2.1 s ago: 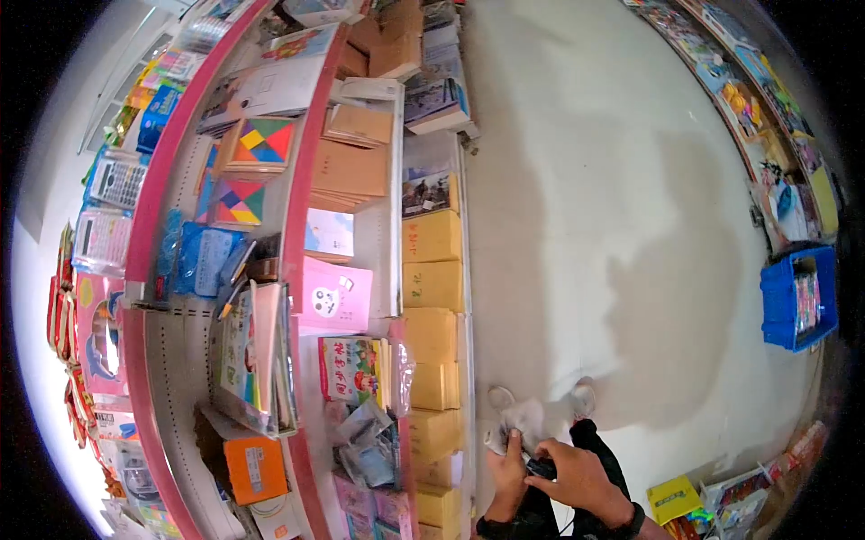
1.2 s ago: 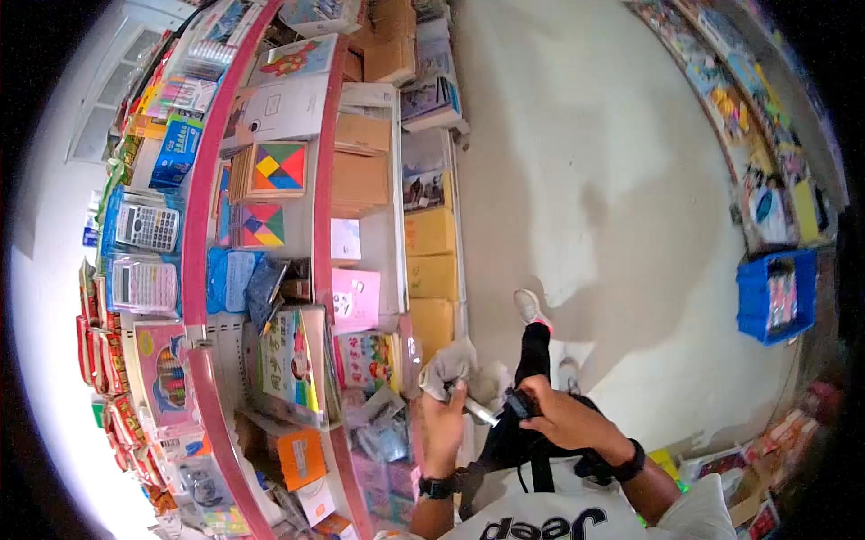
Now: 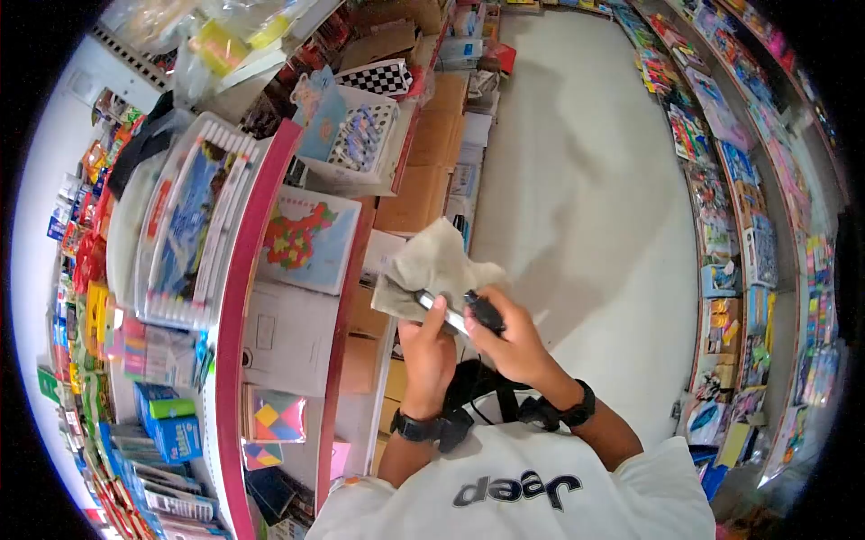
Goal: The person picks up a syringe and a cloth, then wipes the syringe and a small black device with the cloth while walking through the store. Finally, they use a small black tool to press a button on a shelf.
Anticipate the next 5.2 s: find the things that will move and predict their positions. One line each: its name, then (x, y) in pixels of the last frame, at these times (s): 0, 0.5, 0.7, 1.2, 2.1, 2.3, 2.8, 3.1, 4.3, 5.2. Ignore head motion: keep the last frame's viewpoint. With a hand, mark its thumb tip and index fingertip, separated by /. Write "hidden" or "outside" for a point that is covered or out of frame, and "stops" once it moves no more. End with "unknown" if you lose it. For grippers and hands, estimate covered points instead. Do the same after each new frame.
gray cleaning cloth: (432, 267) (402, 131) (387, 99) (378, 59) (372, 62) (377, 55) (383, 53) (383, 62) (377, 41) (411, 14)
plastic syringe with white plunger: (445, 313) (429, 145) (416, 106) (402, 59) (399, 56) (400, 50) (401, 52) (397, 58) (399, 41) (418, 13)
small black device: (485, 313) (447, 134) (431, 92) (408, 49) (399, 39) (395, 36) (397, 41) (395, 43) (411, 32) (438, 13)
left hand: (438, 298)/(426, 275) (417, 136)/(401, 131) (403, 100)/(389, 97) (385, 55)/(379, 57) (389, 61)/(380, 62) (389, 52)/(380, 57) (387, 50)/(375, 54) (381, 60)/(373, 63) (384, 41)/(377, 44) (408, 12)/(416, 20)
right hand: (463, 324)/(471, 311) (445, 126)/(434, 137) (431, 86)/(421, 97) (406, 45)/(400, 55) (400, 32)/(395, 48) (403, 36)/(400, 42) (402, 39)/(394, 48) (394, 36)/(388, 46) (408, 38)/(404, 30) (437, 15)/(435, 8)

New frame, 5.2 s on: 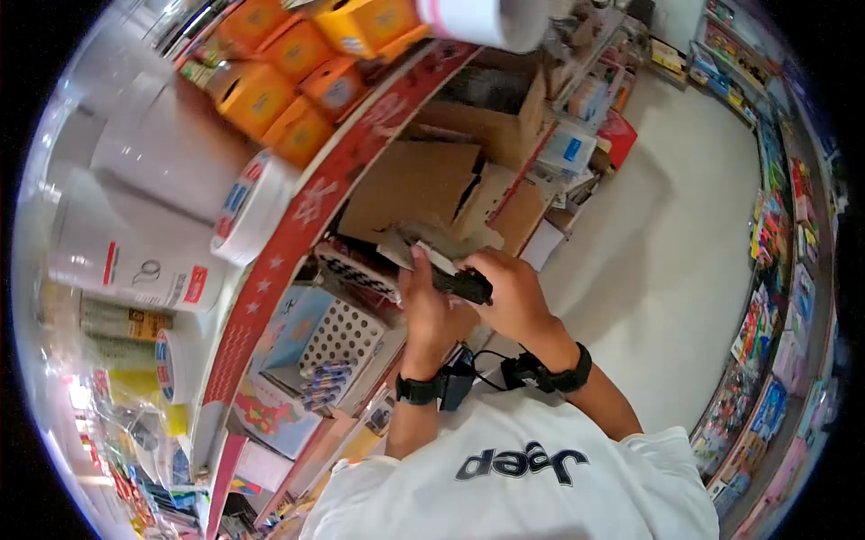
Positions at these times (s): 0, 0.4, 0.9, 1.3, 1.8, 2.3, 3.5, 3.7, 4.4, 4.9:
gray cleaning cloth: (427, 243) (580, 200) (670, 170) (691, 128) (721, 131) (748, 146) (690, 60) (686, 56) (681, 51) (682, 49)
plastic syringe with white plunger: (435, 258) (570, 206) (670, 186) (685, 140) (716, 133) (746, 151) (689, 58) (686, 54) (681, 48) (681, 48)
small black device: (465, 285) (599, 240) (686, 218) (703, 163) (732, 155) (756, 166) (696, 51) (693, 48) (688, 43) (687, 44)
left hand: (417, 247)/(433, 257) (557, 204)/(566, 201) (649, 166)/(662, 165) (681, 127)/(684, 129) (716, 127)/(717, 132) (741, 135)/(740, 142) (671, 50)/(679, 53) (668, 47)/(675, 50) (662, 41)/(671, 45) (664, 39)/(673, 44)
right hand: (463, 287)/(467, 265) (583, 241)/(595, 223) (677, 209)/(680, 200) (688, 155)/(692, 159) (724, 144)/(718, 158) (757, 163)/(751, 172) (700, 52)/(700, 61) (696, 49)/(696, 57) stops

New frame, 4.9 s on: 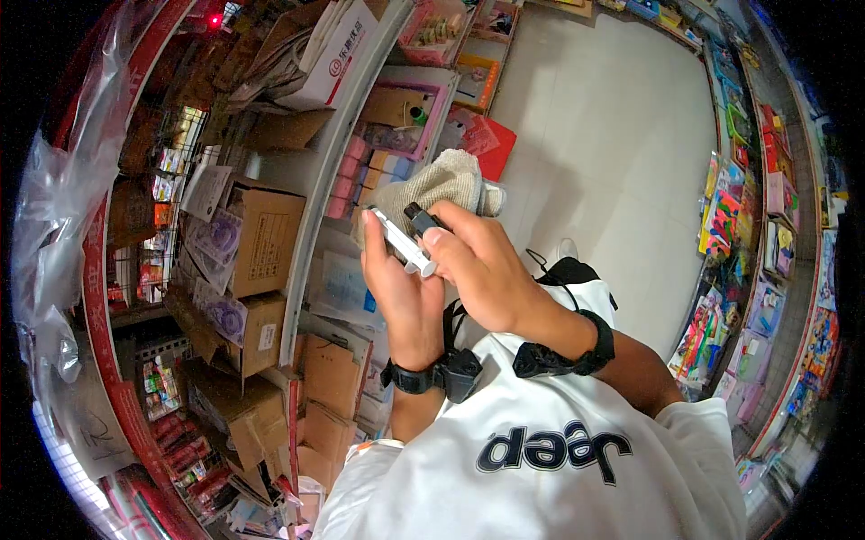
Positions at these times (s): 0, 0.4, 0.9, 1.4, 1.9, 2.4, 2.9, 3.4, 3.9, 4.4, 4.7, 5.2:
gray cleaning cloth: (441, 185) (441, 186) (404, 223) (362, 341) (389, 452) (344, 527) outside outside outside outside outside outside
plastic syringe with white plunger: (403, 243) (403, 241) (373, 283) (365, 397) (404, 487) outside outside outside outside outside outside outside
small black device: (420, 220) (421, 219) (383, 260) (362, 384) (409, 472) outside outside outside outside outside outside outside
left hand: (362, 216)/(396, 207) (363, 215)/(396, 207) (338, 256)/(361, 245) (327, 385)/(340, 368) (371, 487)/(383, 468) outside/(341, 534) outside outside outside outside outside outside
right hand: (429, 230)/(438, 247) (425, 231)/(435, 239) (387, 275)/(404, 285) (367, 397)/(386, 389) (415, 485)/(419, 474) outside outside outside outside outside outside outside

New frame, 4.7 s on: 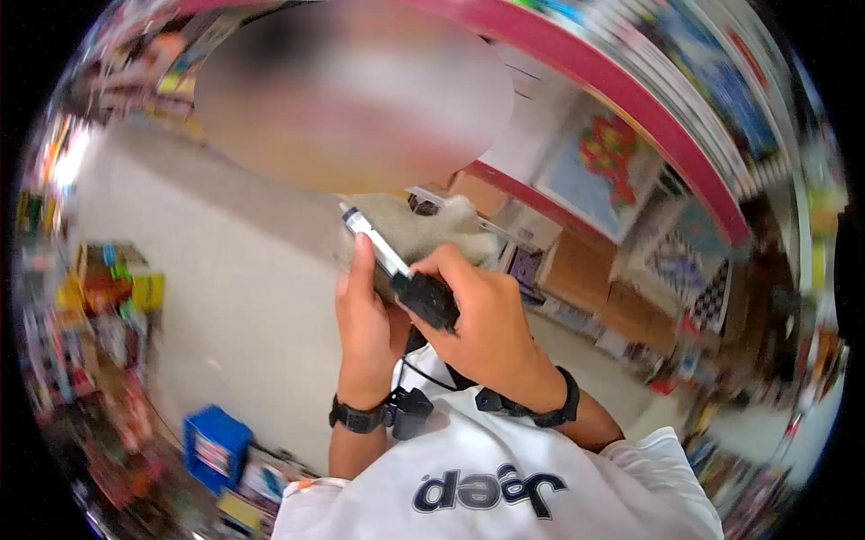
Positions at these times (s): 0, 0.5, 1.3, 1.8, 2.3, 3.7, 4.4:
gray cleaning cloth: (419, 229) (264, 205) (135, 160) (107, 149) (105, 116) (97, 104) (98, 105)
plastic syringe with white plunger: (378, 244) (266, 210) (130, 165) (108, 142) (106, 105) hidden (93, 112)
small black device: (427, 300) (290, 228) (138, 160) (113, 138) (109, 105) (91, 117) (91, 117)
left hand: (359, 239)/(393, 227) (253, 203)/(270, 200) (126, 177)/(139, 159) (102, 163)/(108, 143) (97, 130)/(103, 114) (95, 106)/(99, 103) (96, 104)/(101, 100)
right hand: (421, 307)/(429, 276) (297, 221)/(273, 207) (133, 166)/(133, 158) (108, 147)/(110, 138) (105, 110)/(108, 101) (92, 119)/(91, 108) (91, 119)/(91, 108)

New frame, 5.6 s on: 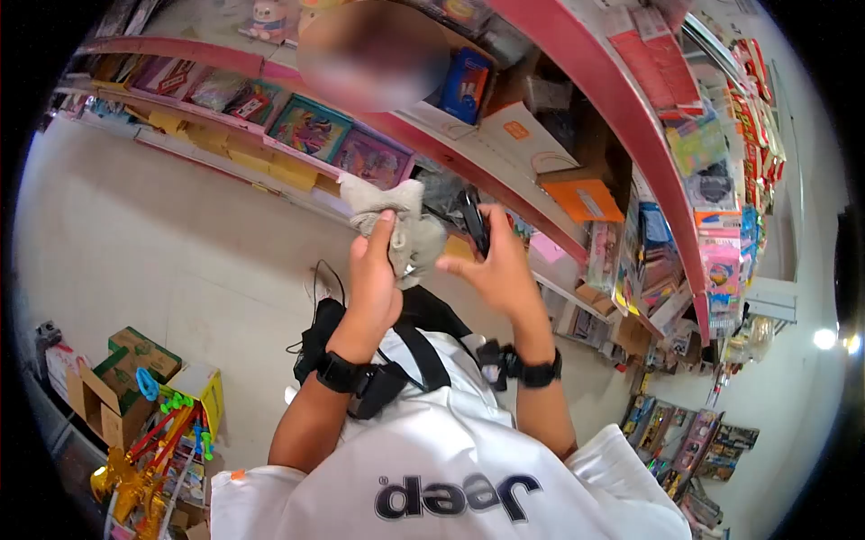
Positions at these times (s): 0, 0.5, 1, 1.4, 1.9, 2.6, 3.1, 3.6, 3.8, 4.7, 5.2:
gray cleaning cloth: (399, 227) (396, 231) (362, 215) (290, 232) (180, 260) (69, 173) (56, 154) hidden hidden hidden hidden
plastic syringe with white plunger: (411, 269) (397, 259) (385, 251) (318, 278) (200, 290) (74, 178) (53, 162) hidden hidden hidden hidden
small black device: (474, 221) (488, 154) (481, 152) (481, 152) hidden hidden hidden hidden hidden hidden hidden
left hand: (390, 214)/(410, 210) (388, 220)/(404, 219) (348, 211)/(375, 207) (262, 230)/(284, 217) (155, 268)/(171, 241) (52, 187)/(65, 163) unknown
right hand: (438, 259)/(472, 219) (493, 168)/(493, 141) (395, 241)/(405, 234) (336, 303)/(347, 296) (202, 307)/(212, 291) (69, 179)/(82, 169) (44, 164)/(55, 156) unknown

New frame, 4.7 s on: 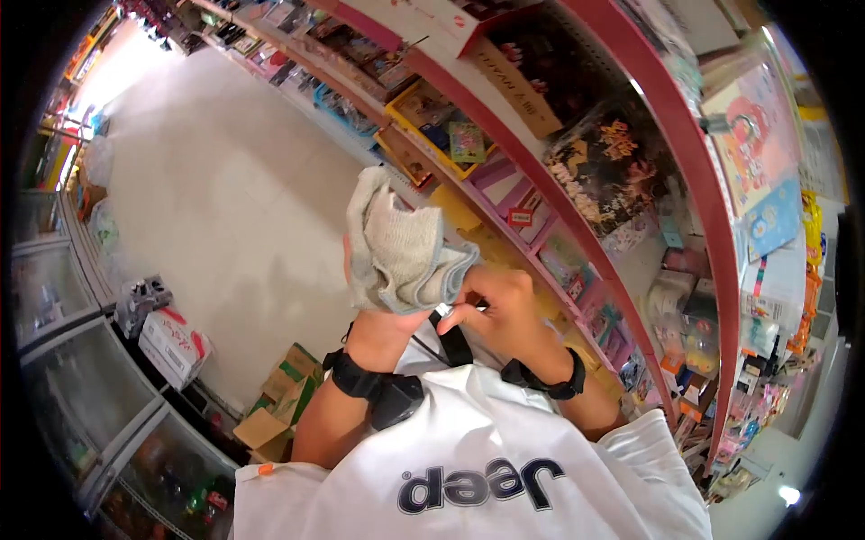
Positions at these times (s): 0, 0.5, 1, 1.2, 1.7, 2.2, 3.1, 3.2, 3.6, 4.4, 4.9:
gray cleaning cloth: (404, 247) (327, 159) (237, 73) (200, 64) (154, 37) (170, 7) (200, 24) (201, 27) (192, 29) (173, 38) (145, 43)
plastic syringe with white plunger: (435, 317) (368, 190) (264, 71) (217, 57) (149, 42) (157, 27) (186, 37) (186, 40) (183, 45) (157, 59) hidden
left hand: (380, 239)/(391, 209) (283, 150)/(307, 127) (199, 75)/(219, 58) (170, 67)/(189, 53) (138, 35)/(161, 19) outside (196, 16)/(219, 11) (197, 20)/(217, 15) (191, 19)/(210, 16) (165, 32)/(190, 25) (136, 45)/(152, 42)
right hand: (439, 327)/(466, 303) (367, 202)/(391, 176) (256, 73)/(275, 69) (219, 54)/(228, 48) (149, 47)/(154, 43) (140, 64)/(163, 45) (157, 78)/(185, 36) (163, 74)/(184, 41) (181, 60)/(191, 42) (153, 71)/(160, 54) (134, 66)/(136, 52)

